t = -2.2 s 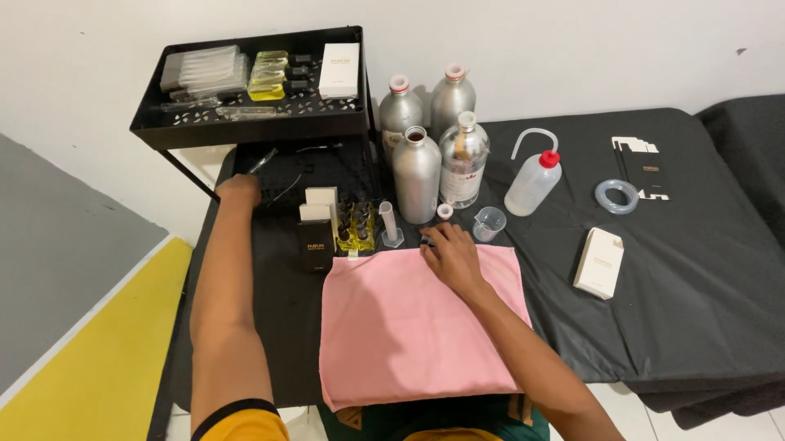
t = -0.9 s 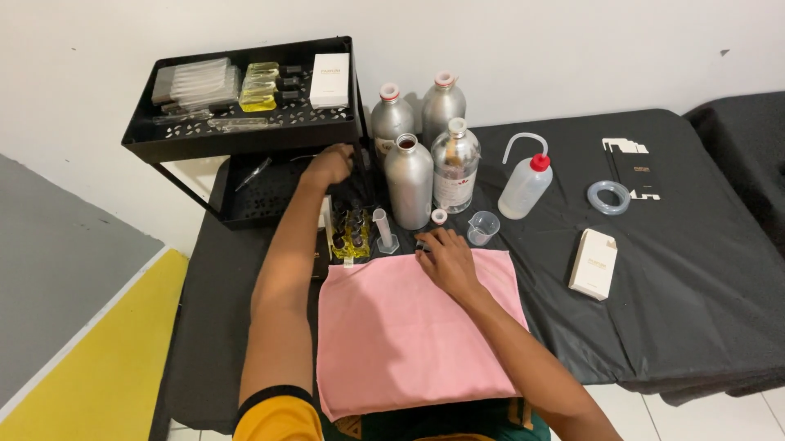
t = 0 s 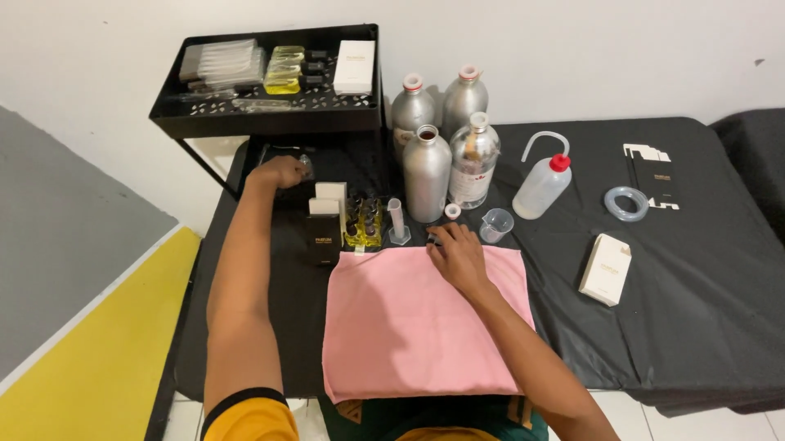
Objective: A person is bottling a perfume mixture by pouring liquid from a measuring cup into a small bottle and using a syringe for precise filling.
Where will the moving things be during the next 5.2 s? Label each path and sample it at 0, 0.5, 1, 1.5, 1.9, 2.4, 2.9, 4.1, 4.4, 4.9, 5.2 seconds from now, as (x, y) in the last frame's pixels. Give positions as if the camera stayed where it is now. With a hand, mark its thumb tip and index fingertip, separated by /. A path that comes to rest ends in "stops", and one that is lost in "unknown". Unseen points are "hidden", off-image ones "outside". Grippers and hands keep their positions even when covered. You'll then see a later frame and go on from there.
small clear glass perfume bottle: (304, 165) (302, 171) (299, 172) hidden hidden hidden hidden hidden hidden (405, 246) (420, 239)
black spray pump with dip tube: (318, 145) (318, 145) (318, 145) hidden hidden hidden hidden hidden hidden (421, 255) (434, 239)
left hand: (304, 174)/(307, 173) (285, 178)/(288, 165) (295, 164)/(285, 160) (311, 159)/(310, 140) (304, 160)/(303, 140) (303, 161)/(301, 141) (294, 162)/(299, 146) (291, 172)/(297, 164) (290, 156)/(277, 146) (422, 253)/(408, 244) (438, 232)/(426, 229)
right hand: (429, 247)/(430, 233) (430, 247)/(430, 233) (430, 246)/(430, 232) (429, 246)/(429, 232) (429, 245)/(429, 231) (429, 245)/(429, 231) (429, 243)/(429, 230) (430, 243)/(429, 229) (428, 248)/(428, 232) (445, 243)/(444, 226) (439, 240)/(435, 225)

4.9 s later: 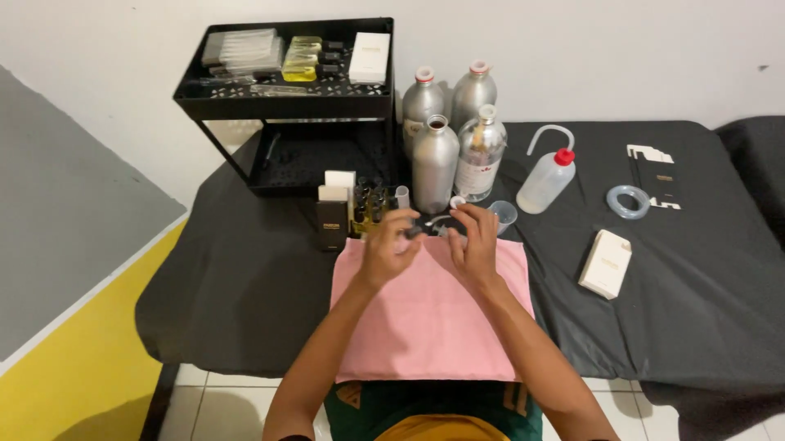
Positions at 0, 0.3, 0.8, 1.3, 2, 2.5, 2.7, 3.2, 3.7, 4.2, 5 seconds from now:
small clear glass perfume bottle: (411, 229) (426, 225) (424, 224) (422, 226) (419, 229) (421, 231) stops
black spray pump with dip tube: (429, 225) (439, 217) (436, 219) (436, 222) (437, 226) (439, 229) (442, 226) (443, 229) (440, 231) (439, 232) (455, 219)
left hand: (428, 236)/(414, 227) (444, 218)/(432, 215) (442, 218)/(436, 215) (448, 236)/(433, 218) (438, 227)/(434, 221) (439, 228)/(436, 221) (441, 228)/(438, 221) (440, 228)/(438, 222) (437, 228)/(434, 226) (435, 227)/(433, 222) (446, 235)/(439, 215)
right hand: (450, 228)/(450, 212) (444, 227)/(441, 211) (389, 290)/(382, 260) (413, 260)/(403, 247) (480, 215)/(475, 211) (544, 279)/(533, 290) (577, 316)/(565, 330) (679, 410)/(670, 427) (521, 307)/(528, 324) (436, 239)/(436, 222) (457, 226)/(459, 205)

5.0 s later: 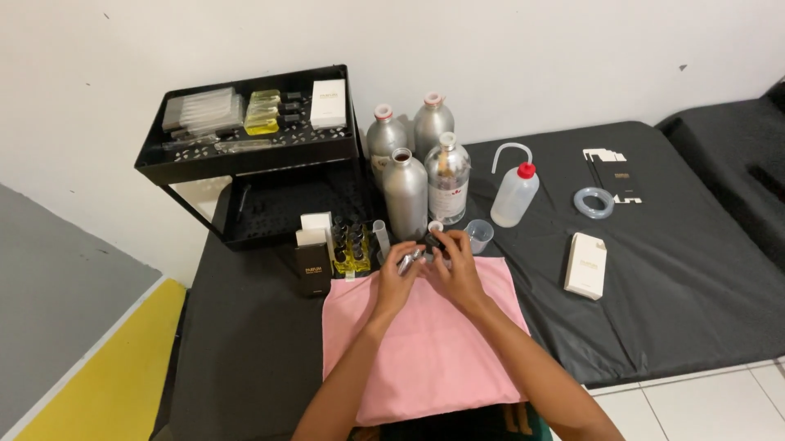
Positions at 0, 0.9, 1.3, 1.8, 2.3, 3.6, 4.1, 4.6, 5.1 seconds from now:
black spray pump with dip tube: (433, 243) (457, 233) (459, 230) (465, 228) (470, 231) (440, 259) (438, 269) (447, 286) (447, 286)
left hand: (426, 259)/(417, 240) (432, 266)/(422, 250) (429, 265)/(415, 245) (423, 257)/(416, 236) (411, 253)/(410, 237) (422, 260)/(421, 257) (422, 262)/(419, 262) stops
right hand: (436, 248)/(434, 228) (461, 239)/(467, 226) (464, 237)/(471, 224) (475, 231)/(482, 218) (476, 232)/(483, 217) (434, 264)/(433, 259) (435, 266)/(428, 259) (488, 229)/(484, 223) (476, 259)/(476, 247)

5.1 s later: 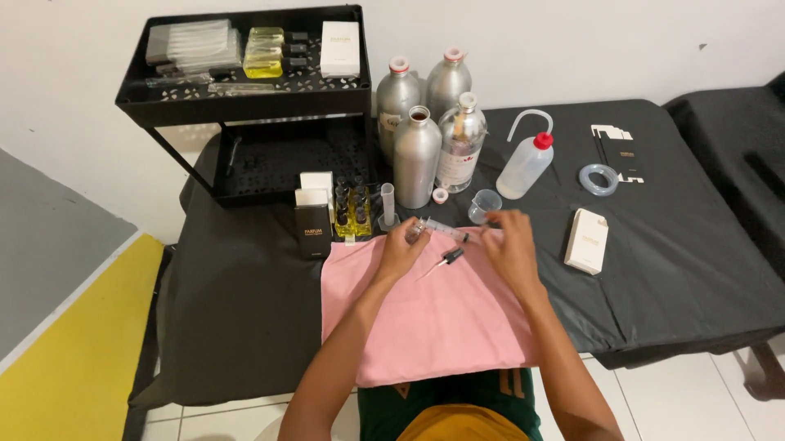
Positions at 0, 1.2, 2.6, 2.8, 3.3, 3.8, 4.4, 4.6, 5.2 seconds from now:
clear plastic syringe with long needle: (446, 232) (499, 71) (429, 79) (429, 79) (432, 78) (434, 75) (464, 39) (484, 37) (514, 181)
right hand: (486, 232)/(487, 220) (512, 64)/(495, 43) (439, 49)/(425, 80) (443, 49)/(426, 88) (451, 42)/(431, 91) (462, 35)/(431, 89) (480, 10)/(458, 33) (505, 8)/(479, 24) (520, 173)/(535, 159)

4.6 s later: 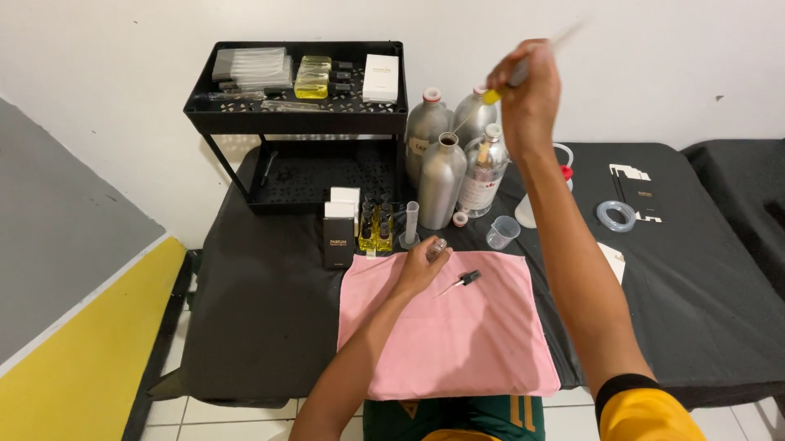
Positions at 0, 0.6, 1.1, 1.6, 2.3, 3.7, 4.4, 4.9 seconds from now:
small clear glass perfume bottle: (435, 249) (436, 249) (436, 247) (438, 243) (444, 250) (467, 235) stops
clear plastic syringe with long needle: (520, 71) (535, 205) (534, 213) (533, 218) (552, 217) (538, 214) (539, 208) (495, 177)
small plastic graduated cylinder: (411, 222) (411, 222) (411, 222) (411, 222) (411, 222) (411, 222) (424, 229) (427, 227)
left hand: (450, 248)/(441, 247) (446, 254)/(444, 253) (449, 250)/(445, 250) (441, 245)/(444, 236) (453, 257)/(451, 235) (431, 232)/(401, 207) (429, 234)/(423, 217) (433, 234)/(431, 216)
right hand: (537, 49)/(513, 61) (541, 199)/(556, 187) (534, 210)/(556, 203) (533, 215)/(568, 210) (554, 215)/(588, 217) (539, 212)/(589, 210) (540, 209)/(604, 208) (485, 187)/(553, 156)

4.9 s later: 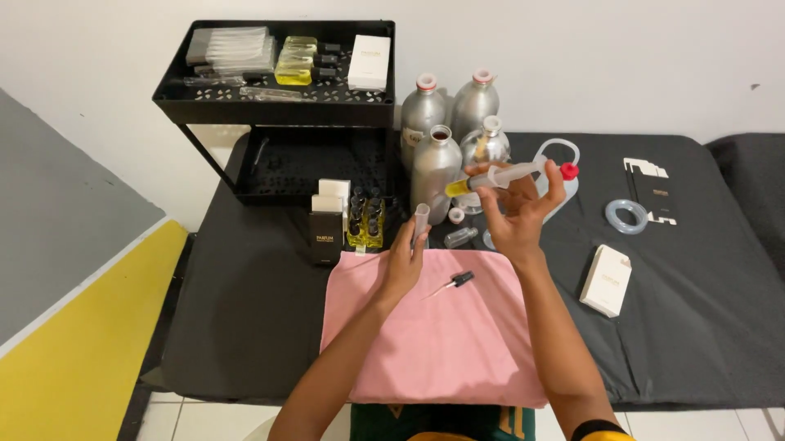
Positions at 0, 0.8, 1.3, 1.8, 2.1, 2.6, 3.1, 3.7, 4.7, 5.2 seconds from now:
clear plastic syringe with long needle: (488, 179) (487, 176) (478, 177) (466, 185) (471, 180) (541, 160) (544, 164) (479, 190) (491, 189) (495, 196)
small plastic graduated cylinder: (420, 225) (425, 226) (427, 226) (428, 225) (429, 224) (422, 214) (431, 220) (442, 229) (447, 236) (450, 237)
left hand: (425, 233)/(423, 215) (427, 237)/(421, 208) (427, 238)/(423, 209) (427, 238)/(429, 218) (429, 238)/(433, 226) (421, 233)/(424, 219) (427, 235)/(433, 220) (437, 242)/(444, 223) (439, 247)/(446, 233) (440, 247)/(446, 237)
right hand: (478, 189)/(553, 158) (480, 183)/(539, 142) (476, 184)/(520, 146) (470, 185)/(491, 165) (477, 178)/(504, 152) (549, 158)/(589, 130) (567, 161)/(582, 137) (495, 186)/(480, 168) (543, 170)/(490, 184) (522, 176)/(504, 179)

